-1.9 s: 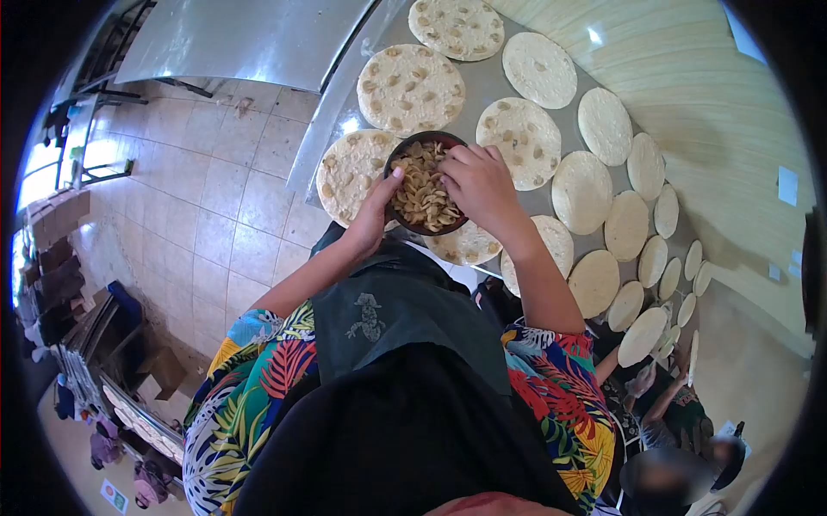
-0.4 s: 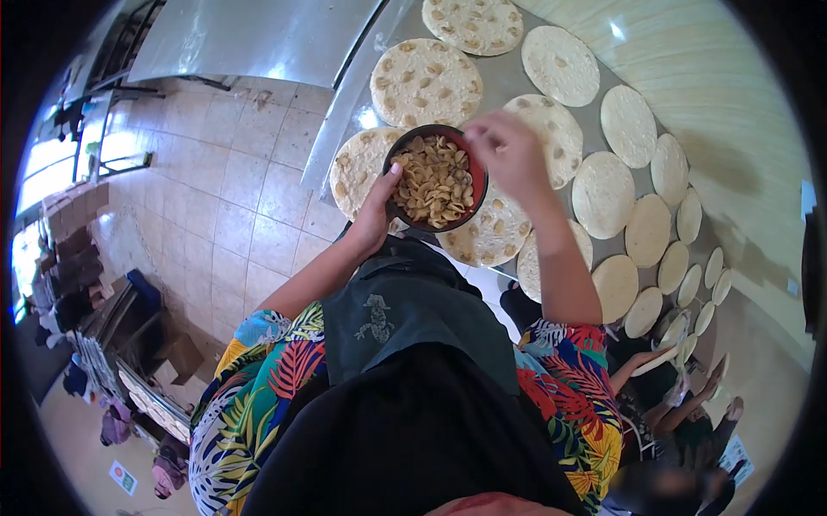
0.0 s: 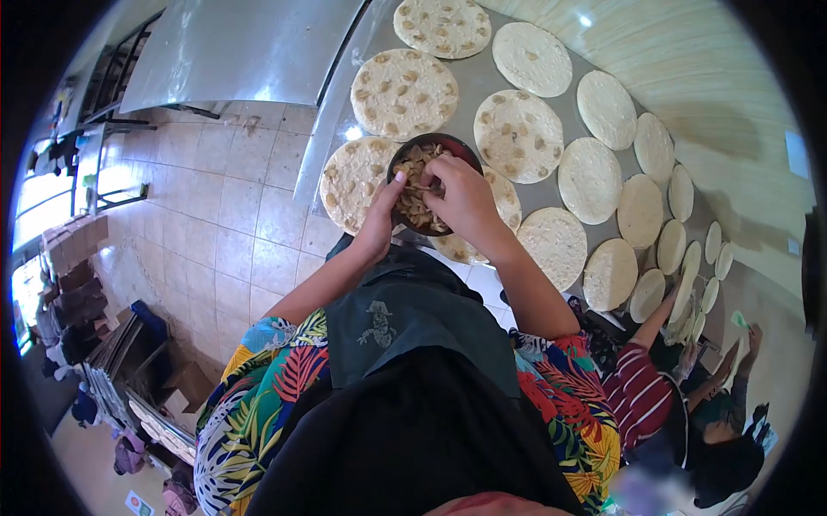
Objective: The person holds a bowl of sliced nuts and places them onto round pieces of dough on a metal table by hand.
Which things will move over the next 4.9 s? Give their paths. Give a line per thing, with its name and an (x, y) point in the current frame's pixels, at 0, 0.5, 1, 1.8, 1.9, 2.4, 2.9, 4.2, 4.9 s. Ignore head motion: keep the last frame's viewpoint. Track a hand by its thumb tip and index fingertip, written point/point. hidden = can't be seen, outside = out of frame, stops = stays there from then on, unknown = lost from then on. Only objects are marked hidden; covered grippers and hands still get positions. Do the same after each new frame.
black and red bowl of slices: (434, 184) (432, 190) (417, 189) (443, 194) (448, 197) (455, 199) (456, 195) (456, 168) (468, 192)
small tan slice: hidden hidden hidden hidden hidden (452, 187) (486, 160) (536, 66) (536, 66)
left hand: (397, 176)/(413, 174) (392, 179)/(410, 178) (378, 182)/(395, 177) (411, 180)/(425, 177) (414, 183)/(431, 181) (421, 184)/(438, 181) (420, 180)/(439, 178) (418, 154)/(433, 153) (432, 175)/(444, 175)
right hand: (426, 194)/(434, 184) (548, 98)/(550, 97) (548, 106)/(548, 104) (444, 182)/(442, 168) (446, 185)/(448, 171) (456, 200)/(454, 186) (489, 163)/(487, 154) (504, 132)/(504, 125) (518, 168)/(517, 154)

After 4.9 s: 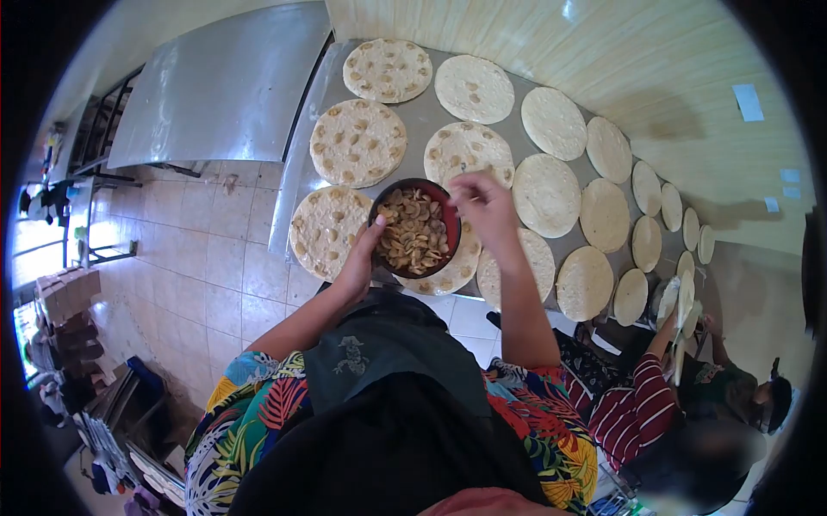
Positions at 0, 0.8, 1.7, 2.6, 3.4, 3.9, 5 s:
black and red bowl of slices: (415, 228) (376, 237) (385, 237) (352, 226) (352, 187) (368, 172) (378, 167)
left hand: (378, 217)/(393, 216) (336, 232)/(353, 228) (347, 232)/(371, 226) (312, 218)/(336, 212) (315, 183)/(337, 182) (331, 166)/(350, 170) (343, 160)/(356, 164)
right hand: (456, 198)/(453, 185) (507, 146)/(503, 142) (407, 221)/(401, 214) (463, 137)/(461, 130) (467, 115)/(466, 118) (376, 154)/(370, 145) (488, 94)/(488, 97)

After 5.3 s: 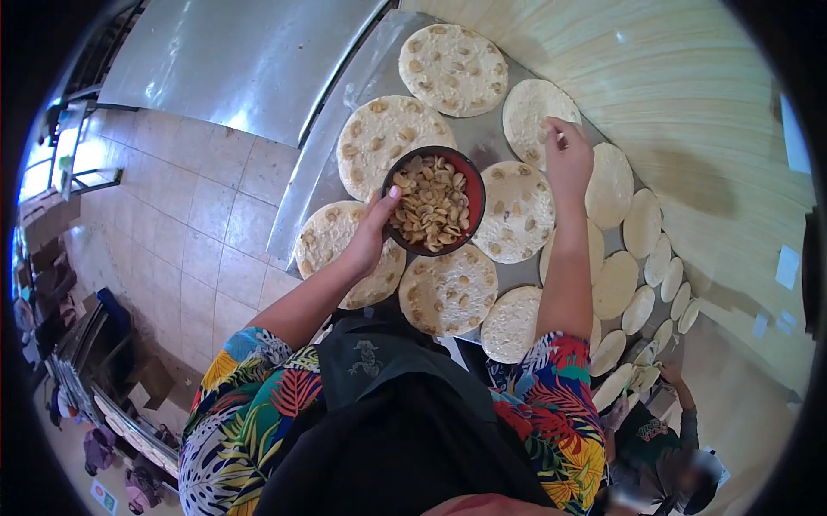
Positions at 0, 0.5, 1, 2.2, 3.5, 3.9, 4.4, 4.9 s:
left hand: (388, 190)/(395, 190) (410, 194)/(423, 187) (405, 192)/(415, 188) (393, 203)/(402, 198) (395, 196)/(408, 193) (402, 195)/(414, 194) (398, 187)/(410, 186) (389, 200)/(391, 200)
right hand: (550, 131)/(549, 122) (422, 203)/(424, 184) (452, 189)/(448, 183) (534, 110)/(535, 107) (450, 209)/(440, 195) (451, 206)/(448, 195) (552, 121)/(552, 113) (552, 117)/(550, 112)

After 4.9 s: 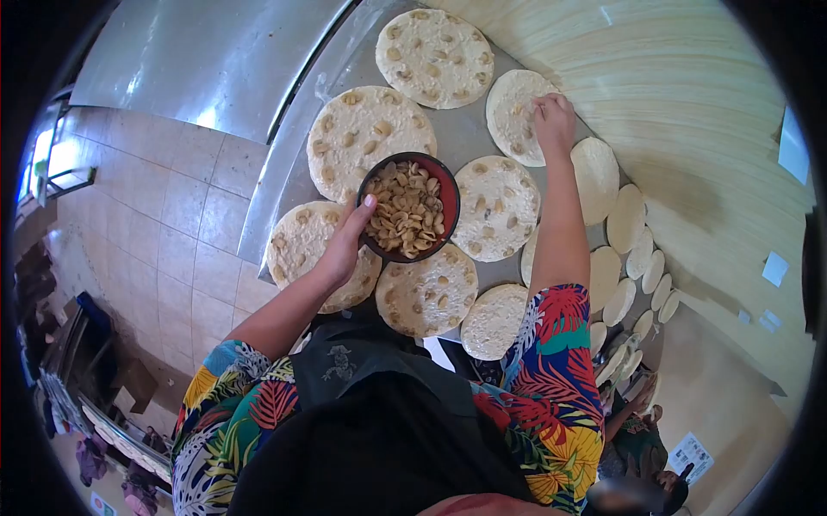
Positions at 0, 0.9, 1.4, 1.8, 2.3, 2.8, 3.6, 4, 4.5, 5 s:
black and red bowl of slices: (408, 206) (414, 218) (414, 234) (421, 229) (426, 223) (418, 221) (420, 227) (413, 220) (407, 212) (406, 210)
left hand: (364, 199)/(366, 195) (379, 207)/(389, 197) (380, 223)/(391, 211) (385, 220)/(398, 209) (392, 213)/(400, 207) (378, 211)/(380, 203) (382, 218)/(389, 210) (375, 212)/(383, 205) (368, 205)/(374, 197) (364, 201)/(377, 192)
right hand: (538, 105)/(537, 100) (418, 241)/(418, 227) (412, 255)/(413, 245) (419, 277)/(431, 269) (492, 226)/(485, 203) (544, 162)/(544, 156) (566, 113)/(569, 112) (567, 90)/(564, 82) (559, 91)/(562, 91) (561, 96)/(559, 91)

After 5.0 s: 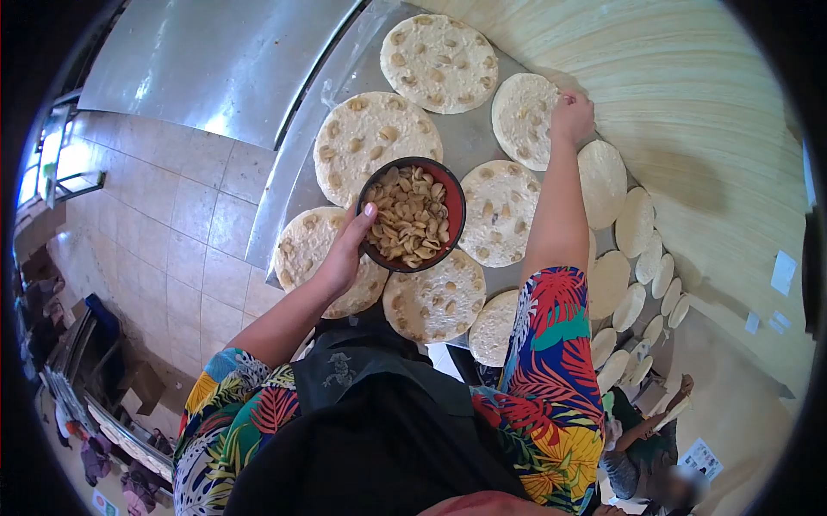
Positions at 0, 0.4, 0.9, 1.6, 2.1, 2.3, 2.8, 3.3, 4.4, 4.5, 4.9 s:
black and red bowl of slices: (411, 214) (403, 219) (404, 214) (387, 248) (387, 253) (387, 254) (398, 258) (388, 272) (369, 275) (368, 272) (366, 258)
left hand: (368, 205)/(382, 196) (360, 212)/(375, 205) (352, 202)/(377, 189) (352, 244)/(365, 226) (343, 248)/(363, 224) (335, 240)/(366, 225) (350, 248)/(374, 229) (347, 265)/(366, 240) (322, 272)/(342, 246) (322, 267)/(341, 243) (321, 254)/(340, 234)
right hand: (566, 98)/(563, 93) (565, 105)/(561, 95) (481, 175)/(472, 165) (396, 231)/(401, 219) (368, 244)/(373, 220) (385, 266)/(392, 256) (371, 305)/(375, 293) (373, 315)/(377, 304) (541, 178)/(542, 165) (538, 153)/(537, 143) (513, 128)/(508, 122)

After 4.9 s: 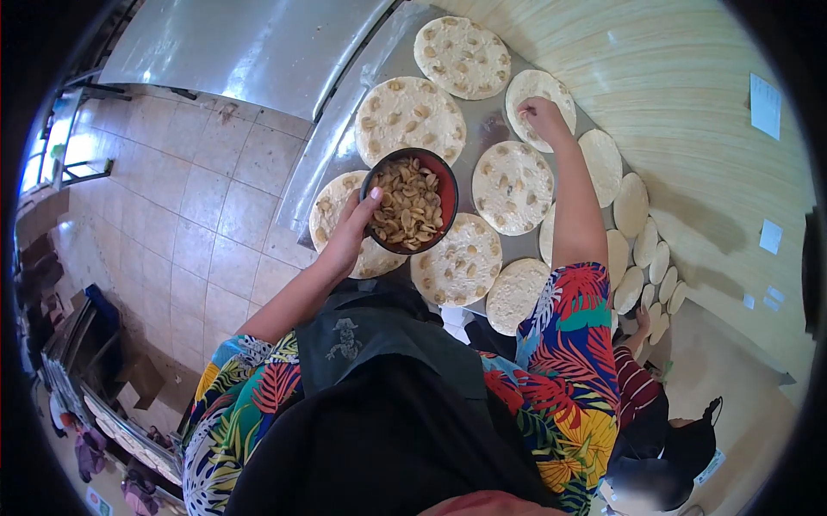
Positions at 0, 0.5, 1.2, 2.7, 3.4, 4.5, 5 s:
black and red bowl of slices: (408, 201) (404, 198) (405, 203) (420, 211) (425, 198) (442, 189) (450, 187)
left hand: (373, 189)/(381, 186) (371, 186)/(376, 182) (367, 194)/(377, 188) (372, 195)/(401, 190) (383, 186)/(403, 184) (410, 173)/(420, 170) (418, 169)/(424, 168)
right hand: (523, 113)/(519, 108) (521, 107)/(518, 105) (523, 87)/(521, 84) (393, 234)/(396, 223) (408, 230)/(415, 224) (452, 178)/(457, 173) (457, 179)/(459, 178)

